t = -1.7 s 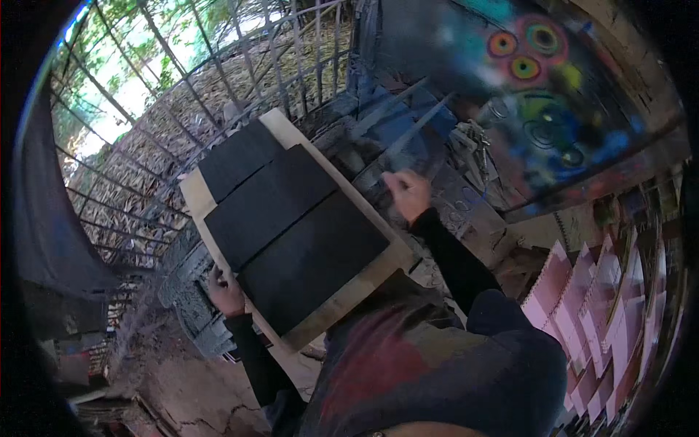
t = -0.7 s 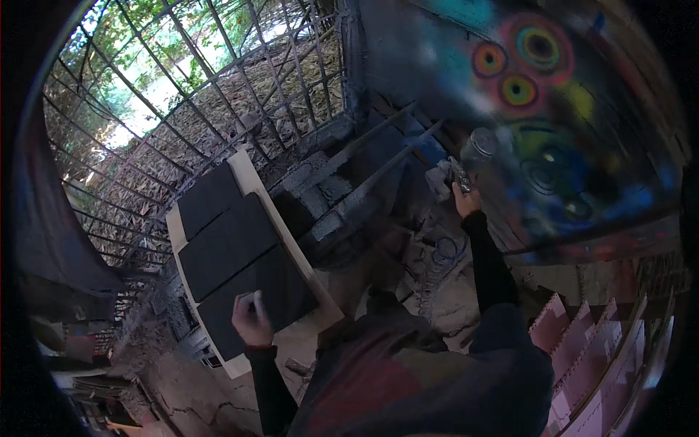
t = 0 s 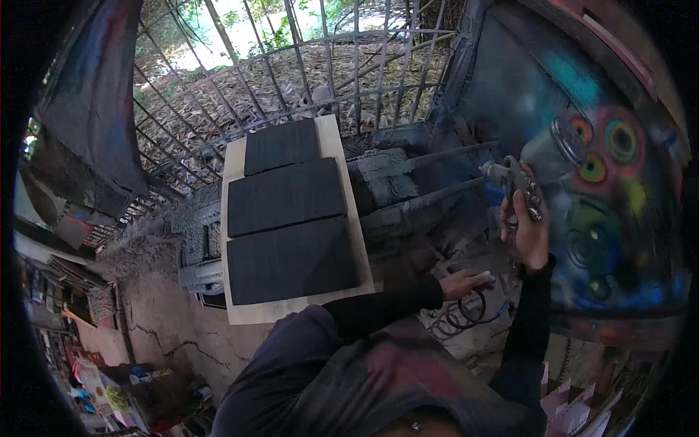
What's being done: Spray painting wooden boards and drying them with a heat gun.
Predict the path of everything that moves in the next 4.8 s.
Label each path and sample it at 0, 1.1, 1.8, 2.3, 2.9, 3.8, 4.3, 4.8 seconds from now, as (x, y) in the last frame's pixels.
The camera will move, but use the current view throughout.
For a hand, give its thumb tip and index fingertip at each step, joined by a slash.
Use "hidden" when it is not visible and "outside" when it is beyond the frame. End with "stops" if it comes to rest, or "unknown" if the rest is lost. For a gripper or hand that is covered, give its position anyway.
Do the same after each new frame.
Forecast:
metal spray gun with paint cup: (526, 177) (319, 31) (226, 58) (239, 54) (330, 22) (348, 63) (346, 81) (314, 95)
blue coiled air hose: (467, 306) (428, 231) (388, 241) (398, 246) (444, 269) (451, 290) (460, 298) (434, 267)
left hand: (488, 276)/(492, 281) (373, 212)/(403, 240) (323, 278)/(360, 291) (324, 276)/(356, 288) (373, 289)/(397, 296) (436, 154)/(461, 161) (435, 185)/(456, 193) (404, 230)/(422, 235)
right hand: (517, 191)/(521, 165) (306, 29)/(321, 42) (220, 59)/(238, 69) (235, 56)/(252, 61) (325, 22)/(336, 32) (356, 58)/(364, 63) (355, 86)/(359, 69) (328, 103)/(331, 88)

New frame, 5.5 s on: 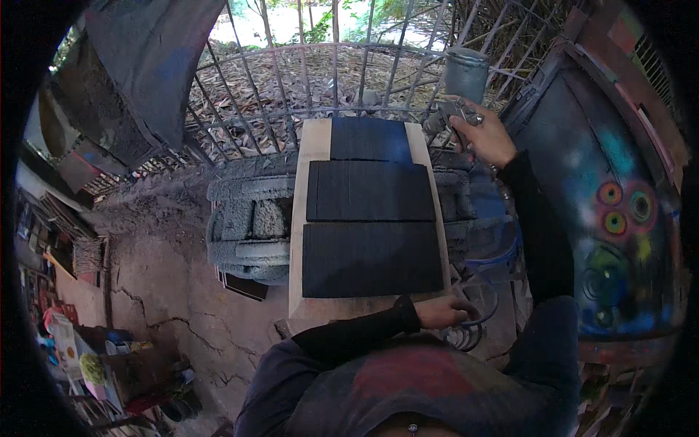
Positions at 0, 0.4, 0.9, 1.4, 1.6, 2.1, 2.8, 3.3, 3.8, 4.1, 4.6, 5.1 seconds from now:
metal spray gun with paint cup: (457, 107) (444, 105) (422, 91) (381, 92) (380, 98) (376, 98) (394, 106) (411, 111) (433, 117) (457, 115) (431, 98) (383, 97)
blue coiled air hose: (481, 290) (472, 293) (458, 287) (448, 287) (452, 292) (449, 293) (449, 298) (451, 297) (458, 303) (461, 300) (449, 287) (437, 291)
left hand: (466, 317)/(475, 315) (456, 317)/(465, 314) (446, 315)/(454, 313) (431, 317)/(442, 313) (431, 322)/(445, 317) (430, 325)/(445, 320) (428, 327)/(444, 323) (428, 328)/(443, 324) (431, 330)/(447, 328) (432, 325)/(446, 325) (423, 315)/(439, 313) (419, 321)/(435, 314)
right hand: (451, 120)/(449, 100) (440, 119)/(434, 98) (414, 105)/(411, 82) (377, 105)/(371, 81) (378, 115)/(372, 89) (373, 115)/(367, 87) (390, 123)/(385, 97) (405, 125)/(400, 100) (429, 132)/(424, 105) (448, 129)/(445, 106) (423, 107)/(425, 89) (378, 116)/(372, 87)

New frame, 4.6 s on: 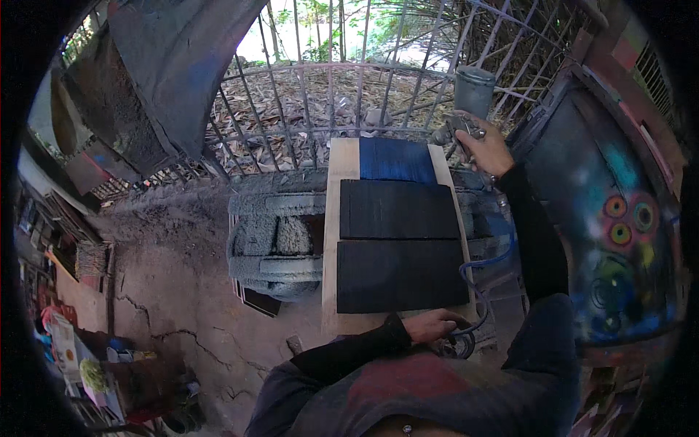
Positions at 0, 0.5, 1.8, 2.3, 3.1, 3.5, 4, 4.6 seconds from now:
metal spray gun with paint cup: (464, 123) (429, 123) (398, 188) (392, 215) (391, 158) (409, 198) (418, 154) (496, 166)
blue coiled air hose: (476, 299) (467, 304) (472, 350) (472, 359) (448, 339) (465, 351) (456, 335) (485, 337)
left hand: (453, 326)/(466, 324) (451, 331)/(464, 325) (440, 358)/(453, 353) (440, 363)/(455, 356) (432, 357)/(448, 352) (434, 365)/(452, 355) (444, 356)/(456, 349) (463, 354)/(477, 349)
right hand: (458, 132)/(458, 114) (426, 141)/(418, 112) (403, 217)/(387, 178) (399, 245)/(380, 206) (388, 179)/(381, 151) (412, 219)/(398, 187) (412, 170)/(407, 142) (489, 180)/(487, 153)

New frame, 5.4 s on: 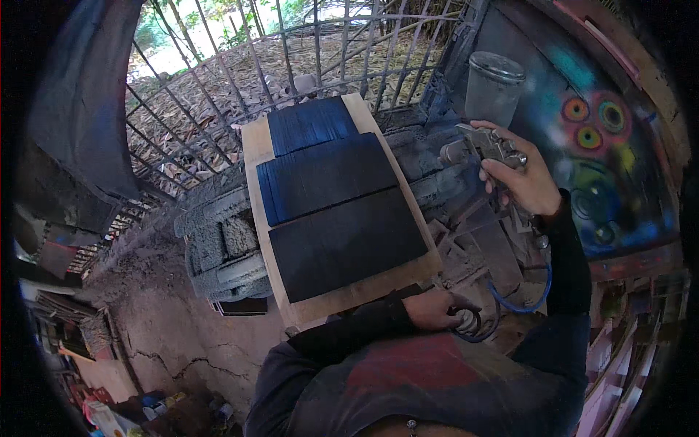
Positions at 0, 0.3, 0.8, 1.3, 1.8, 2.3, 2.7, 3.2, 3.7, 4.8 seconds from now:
metal spray gun with paint cup: (485, 139) (491, 153) (452, 108) (457, 140) (434, 113) (438, 140) (412, 112) (333, 124) (369, 133) (390, 152)
blue coiled air hose: (493, 309) (504, 309) (486, 282) (502, 284) (488, 267) (505, 270) (481, 263) (450, 265) (463, 270) (471, 288)
left hand: (459, 319)/(475, 308) (467, 318)/(481, 307) (462, 305)/(479, 290) (471, 298)/(486, 284) (469, 291)/(482, 278) (472, 291)/(481, 276) (459, 291)/(470, 273) (442, 293)/(456, 272) (441, 297)/(457, 280) (445, 309)/(463, 288)
right hand: (487, 165)/(474, 125) (494, 178)/(481, 139) (456, 130)/(443, 99) (468, 161)/(446, 127) (442, 135)/(423, 107) (453, 160)/(428, 131) (417, 135)/(397, 106) (347, 147)/(321, 120) (380, 152)/(355, 122) (400, 173)/(374, 141)

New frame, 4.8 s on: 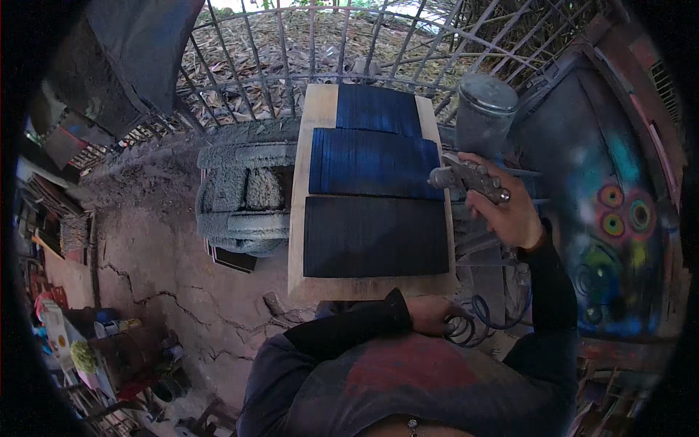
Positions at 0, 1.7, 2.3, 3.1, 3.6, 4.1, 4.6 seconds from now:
metal spray gun with paint cup: (472, 172) (451, 183) (502, 175) (481, 145) (391, 144) (468, 193) (541, 190)
blue coiled air hose: (478, 318) (472, 323) (476, 322) (450, 313) (425, 327) (447, 353) (464, 348)
left hand: (450, 330)/(470, 316) (448, 332)/(462, 322) (447, 329)/(465, 316) (432, 333)/(451, 321) (407, 340)/(428, 332) (418, 359)/(437, 353) (437, 364)/(453, 352)
right hand: (473, 194)/(461, 156) (454, 216)/(442, 172) (498, 199)/(495, 160) (470, 168)/(469, 132) (390, 176)/(384, 128) (464, 221)/(464, 175) (530, 211)/(537, 173)

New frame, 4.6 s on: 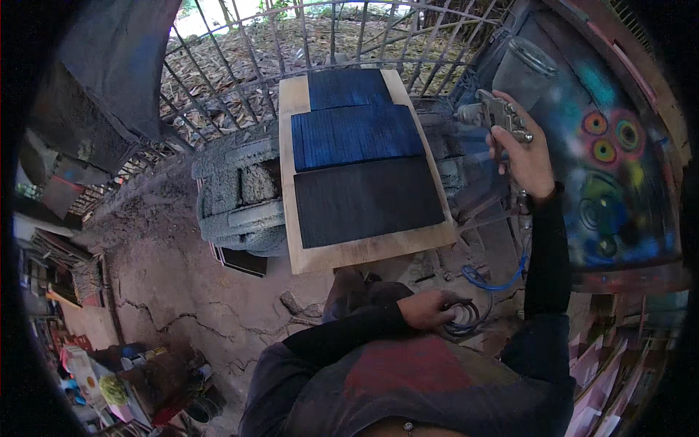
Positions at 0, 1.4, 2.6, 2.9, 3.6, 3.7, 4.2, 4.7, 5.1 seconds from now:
metal spray gun with paint cup: (502, 109) (443, 159) (409, 166) (465, 167) (457, 189) (442, 191) (369, 200) (391, 206) (461, 208)
blue coiled air hose: (476, 293) (448, 316) (434, 319) (448, 321) (445, 329) (442, 328) (424, 330) (429, 335) (442, 337)
left hand: (452, 314)/(467, 300) (424, 331)/(436, 317) (417, 330)/(429, 318) (422, 329)/(434, 319) (425, 335)/(438, 325) (424, 333)/(437, 323) (421, 337)/(436, 330) (419, 340)/(433, 331) (424, 340)/(438, 333)
right hand: (496, 130)/(495, 96) (440, 181)/(432, 142) (404, 190)/(397, 149) (455, 187)/(455, 150) (451, 212)/(450, 175) (436, 213)/(435, 175) (368, 226)/(357, 183) (389, 235)/(382, 191) (453, 227)/(457, 184)

